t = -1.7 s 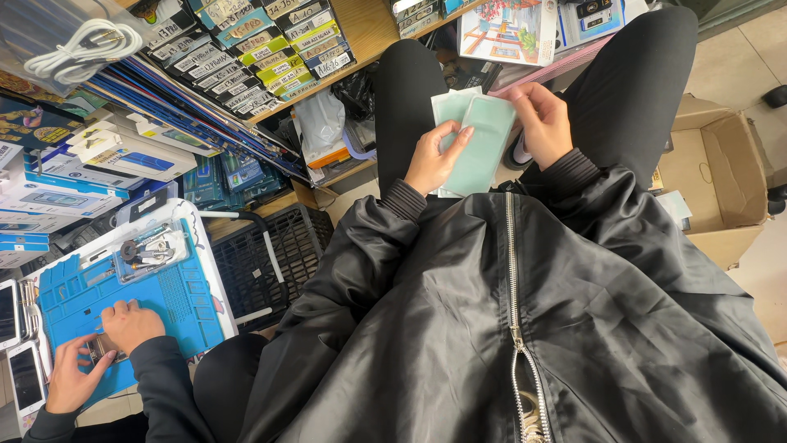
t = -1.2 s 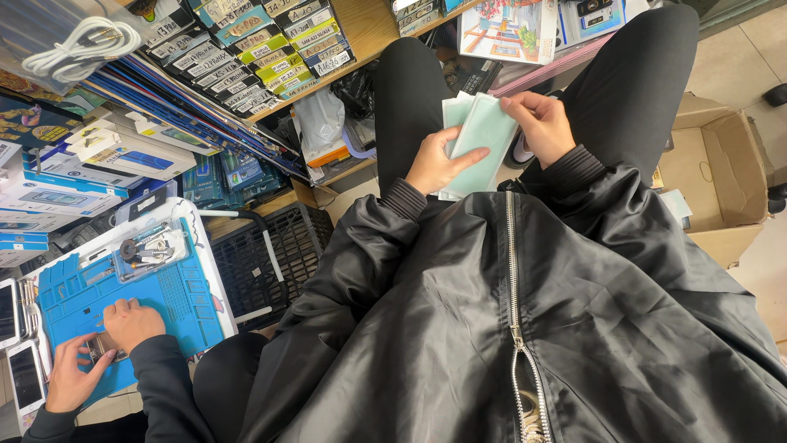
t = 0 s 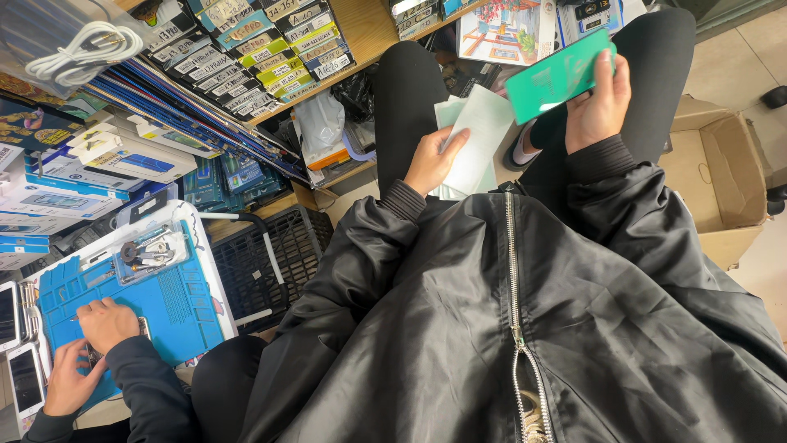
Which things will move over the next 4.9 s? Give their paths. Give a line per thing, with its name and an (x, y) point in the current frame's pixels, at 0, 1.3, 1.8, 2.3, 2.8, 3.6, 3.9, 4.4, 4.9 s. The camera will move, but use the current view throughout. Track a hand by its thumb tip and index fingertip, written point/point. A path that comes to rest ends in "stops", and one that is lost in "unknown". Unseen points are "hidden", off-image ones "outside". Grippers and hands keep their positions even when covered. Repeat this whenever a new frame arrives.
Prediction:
stack of sleeved screen protectors: (455, 133) (446, 147) (447, 146) (453, 146) (447, 145) (456, 145) (456, 146) (449, 148) (449, 148)
green screen protector: (561, 76) (485, 89) (477, 86) (488, 91) (468, 75) (499, 99) (497, 98) (483, 90) (483, 87)
translucent white sleeve: (476, 139) (461, 132) (454, 131) (463, 137) (452, 132) (472, 144) (469, 143) (456, 136) (456, 138)
left hand: (468, 131)/(477, 137) (449, 117)/(462, 120) (442, 113)/(457, 112) (452, 120)/(465, 118) (439, 113)/(456, 114) (461, 125)/(454, 149) (461, 124)/(460, 146) (438, 113)/(455, 125) (438, 113)/(454, 122)
right hand: (605, 54)/(594, 63) (472, 134)/(464, 105) (482, 122)/(473, 93) (520, 87)/(518, 51) (479, 130)/(463, 107) (505, 94)/(506, 57) (488, 110)/(486, 74) (464, 146)/(446, 130) (493, 107)/(481, 108)

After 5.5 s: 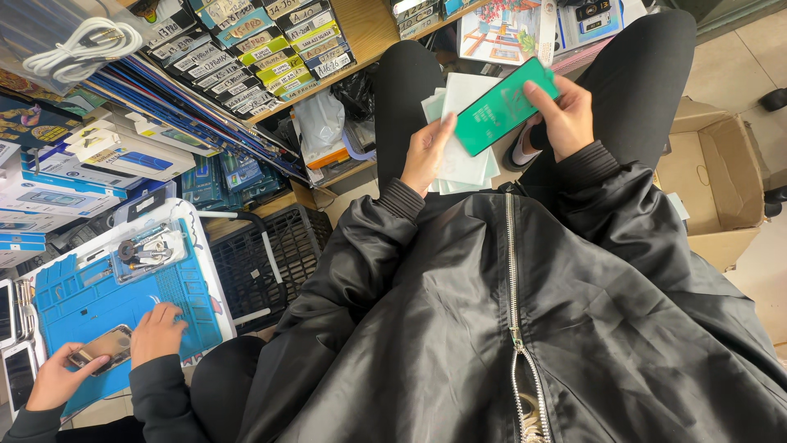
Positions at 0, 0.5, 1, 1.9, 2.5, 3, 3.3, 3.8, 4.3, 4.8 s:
stack of sleeved screen protectors: (455, 148) (455, 138) (455, 136) (456, 132) (452, 128) (450, 125) (450, 130) (460, 156) (469, 144) (476, 146)
green screen protector: (504, 106) (573, 56) (543, 75) (538, 84) (496, 118) (478, 147) (489, 134) (487, 103) (611, 31) (717, 169)
translucent white sleeve: (466, 130) (474, 138) (479, 141) (478, 148) (477, 149) (478, 147) (489, 134) (487, 103) (611, 31) (717, 169)
left hand: (452, 117)/(468, 121) (470, 130)/(468, 141) (467, 126)/(465, 142) (467, 127)/(464, 145) (465, 126)/(464, 143) (466, 129)/(470, 134) (470, 130)/(470, 131) (475, 132)/(474, 131) (480, 129)/(484, 131) (485, 130)/(488, 128)
right hand: (528, 85)/(525, 89) (612, 52)/(607, 42) (579, 57)/(572, 50) (582, 57)/(579, 92) (529, 90)/(528, 75) (501, 122)/(497, 93) (500, 121)/(501, 97) (496, 131)/(493, 120) (588, 62)/(588, 54) (692, 175)/(706, 172)

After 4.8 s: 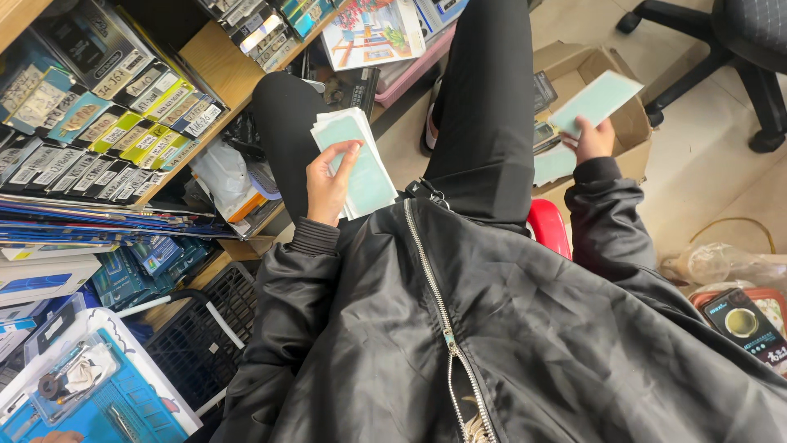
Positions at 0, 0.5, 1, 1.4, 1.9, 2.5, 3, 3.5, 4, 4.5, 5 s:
green screen protector: (594, 103) (569, 169) (562, 158) (558, 159) (547, 162) stops
translucent white sleeve: (594, 103) (569, 169) (562, 158) (558, 159) (547, 162) stops
green screen protector: hidden hidden hidden hidden hidden (365, 155) (357, 144) (364, 147) (373, 150) (378, 144) (378, 141)
left hand: (358, 146)/(362, 143) (365, 142)/(370, 139) (356, 145)/(358, 135) (361, 153)/(356, 141) (371, 159)/(355, 130) (359, 150)/(339, 120) (349, 147)/(359, 148) (359, 150)/(361, 156) (368, 159)/(368, 160) stops
right hand: (575, 116)/(586, 109) (561, 176)/(572, 176) (539, 162)/(545, 165) (500, 35)/(493, 35) (372, 128)/(367, 111) (383, 109)/(380, 92) (375, 107)/(379, 85) (380, 105)/(379, 97) (381, 111)/(381, 113) (391, 95)/(388, 99) (379, 104)/(382, 113)

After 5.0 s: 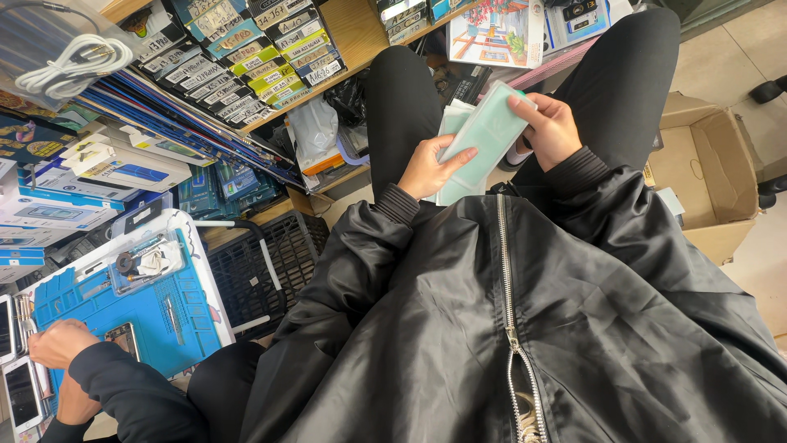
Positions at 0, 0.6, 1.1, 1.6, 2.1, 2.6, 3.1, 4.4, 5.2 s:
green screen protector: (491, 137) (504, 120) (489, 140) (573, 74) (506, 115) (494, 107) (487, 97) (492, 104) (480, 94)
left hand: (477, 152)/(471, 158) (475, 149)/(442, 161) (474, 149)/(478, 160) (465, 138)/(450, 160) (469, 146)/(440, 162) (461, 136)/(446, 159) (452, 130)/(457, 143) (453, 129)/(436, 153) (439, 120)/(451, 130)
right hand: (507, 102)/(506, 111) (552, 74)/(548, 96) (497, 111)/(492, 115) (624, 54)/(611, 59) (529, 81)/(526, 86) (489, 111)/(493, 78) (468, 144)/(456, 123) (504, 98)/(509, 65) (462, 154)/(451, 133)

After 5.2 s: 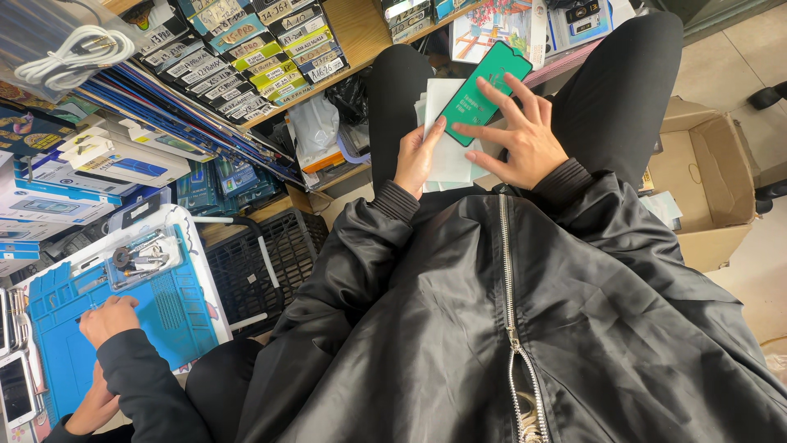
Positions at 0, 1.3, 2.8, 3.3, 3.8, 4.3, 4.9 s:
green screen protector: (486, 94) (487, 94) (488, 89) (488, 93) (496, 100) (486, 91) (561, 55)
left hand: (443, 119)/(455, 129) (448, 123)/(437, 148) (444, 119)/(458, 125) (445, 121)/(458, 125) (451, 125)/(457, 143) (443, 120)/(456, 119) (457, 129)/(461, 136)
right hand: (467, 153)/(456, 132) (519, 93)/(522, 60) (477, 136)/(468, 130) (517, 94)/(516, 74) (470, 141)/(469, 113) (518, 98)/(516, 108) (567, 69)/(563, 80)

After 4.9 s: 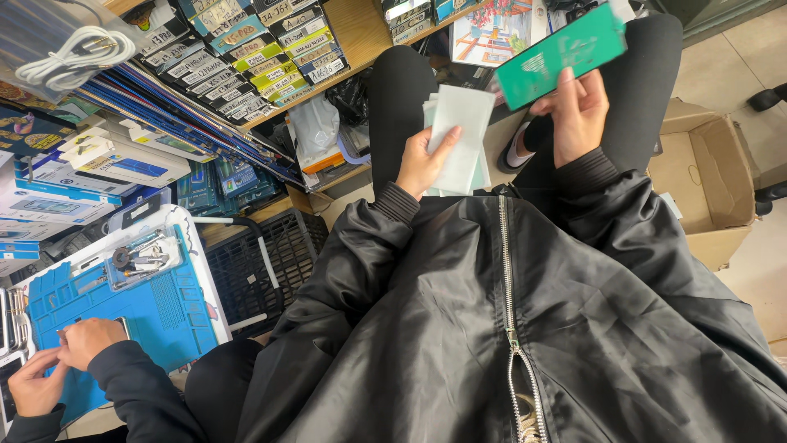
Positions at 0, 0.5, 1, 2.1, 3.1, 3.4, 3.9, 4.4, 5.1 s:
green screen protector: (561, 57) (550, 58) (525, 73) (541, 65) (517, 77) (506, 93) (501, 104) (480, 128) (479, 126)
left hand: (457, 131)/(460, 138) (472, 142)/(472, 139) (460, 127)/(455, 151) (467, 137)/(467, 137) (465, 134)/(464, 146) (465, 135)/(470, 143) (468, 137)/(464, 155) (466, 135)/(461, 155) (467, 138)/(472, 148)
right hand: (566, 71)/(563, 81) (551, 79)/(548, 67) (527, 91)/(525, 86) (543, 85)/(538, 75) (522, 96)/(523, 96) (520, 100)/(514, 105) (528, 94)/(543, 63) (499, 120)/(504, 81) (499, 116)/(506, 77)

